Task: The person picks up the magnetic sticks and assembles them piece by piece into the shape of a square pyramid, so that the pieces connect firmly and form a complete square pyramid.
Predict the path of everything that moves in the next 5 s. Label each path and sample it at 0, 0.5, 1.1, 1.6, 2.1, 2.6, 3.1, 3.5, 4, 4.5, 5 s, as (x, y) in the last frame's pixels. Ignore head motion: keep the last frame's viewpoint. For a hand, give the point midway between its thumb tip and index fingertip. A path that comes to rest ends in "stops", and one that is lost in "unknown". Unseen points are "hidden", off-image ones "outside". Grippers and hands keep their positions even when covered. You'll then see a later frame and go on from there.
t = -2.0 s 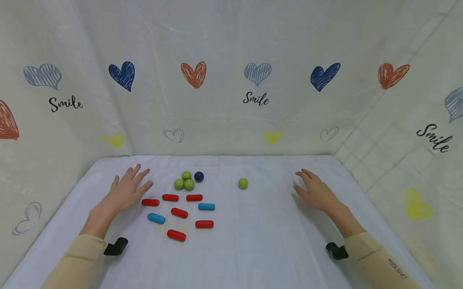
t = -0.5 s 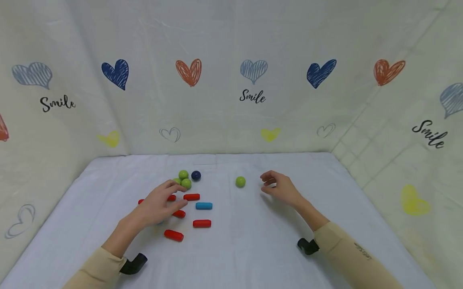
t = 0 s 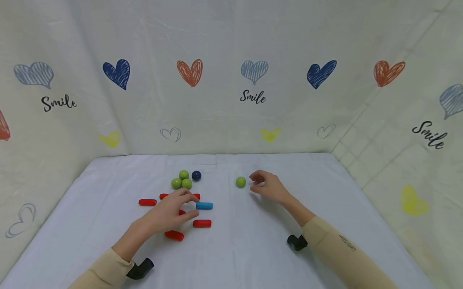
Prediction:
red magnetic stick: (203, 223) (203, 223) (203, 223) (203, 223) (203, 223) (205, 221) (207, 215) (210, 211) (214, 205) (216, 200) (220, 197)
left hand: (204, 210) (209, 220) (211, 225) (211, 227) (211, 226) (212, 223) (214, 219) (217, 215) (221, 209) (223, 203) (227, 200)
right hand: (257, 184) (252, 181) (247, 181) (246, 182) (248, 184) (250, 187) (250, 189) (249, 189) (248, 190) (246, 191) (244, 191)

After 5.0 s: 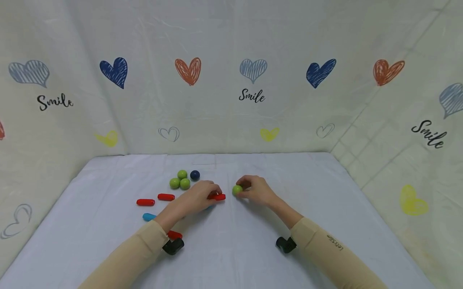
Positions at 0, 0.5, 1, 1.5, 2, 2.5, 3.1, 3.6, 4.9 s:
left hand: (226, 200) (229, 196) (230, 195) (230, 194) (223, 189) (212, 185) (200, 184) (189, 179) (181, 182)

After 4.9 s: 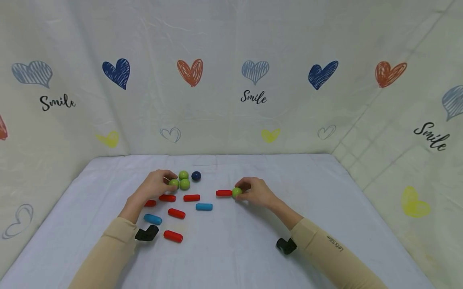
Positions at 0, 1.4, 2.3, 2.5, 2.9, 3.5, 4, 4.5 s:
green magnetic ball: (174, 184) (184, 179) (200, 184) (202, 185) (207, 188) (211, 190) stops
left hand: (182, 183) (192, 179) (209, 184) (211, 185) (216, 188) (220, 190) stops

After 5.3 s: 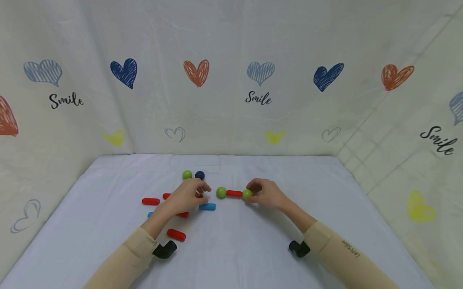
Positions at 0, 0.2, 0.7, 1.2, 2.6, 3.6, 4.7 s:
green magnetic ball: (247, 194) (247, 194) (246, 196) hidden (250, 207) (247, 211) hidden
green magnetic ball: (221, 193) (222, 193) (221, 192) (221, 193) (232, 188) (236, 188) hidden
light blue magnetic stick: (208, 206) (208, 206) (208, 206) (208, 206) (211, 207) (216, 200) (222, 193)
left hand: (215, 196) (214, 201) (217, 207) (217, 208) (219, 209) (223, 202) (229, 194)
right hand: (252, 196) (251, 192) (241, 191) (237, 191) (240, 190) (244, 192) unknown

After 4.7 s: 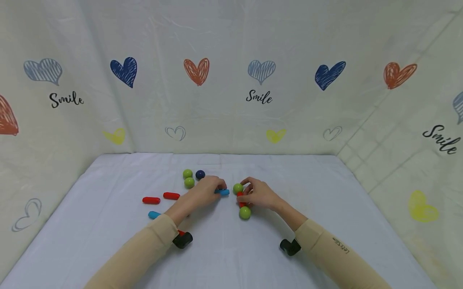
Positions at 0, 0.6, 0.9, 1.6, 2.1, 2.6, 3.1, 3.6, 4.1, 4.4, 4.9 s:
left hand: (230, 193) (233, 191) (234, 191) (231, 188) (224, 185) (213, 180) (203, 177) (196, 180) (197, 182) stops

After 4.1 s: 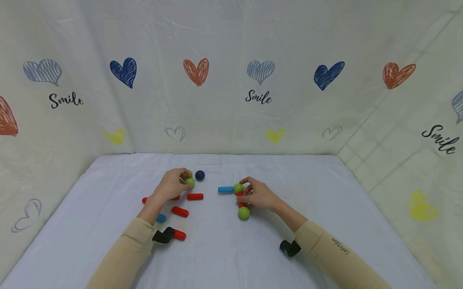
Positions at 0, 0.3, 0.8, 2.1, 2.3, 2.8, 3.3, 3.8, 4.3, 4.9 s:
green magnetic ball: (190, 182) (190, 183) (193, 184) (207, 187) (209, 188) (213, 189) (213, 189) (214, 191) (214, 190) (222, 185)
left hand: (197, 182) (197, 183) (200, 184) (215, 187) (217, 188) (221, 190) (221, 190) (217, 190) (212, 192) (209, 197)

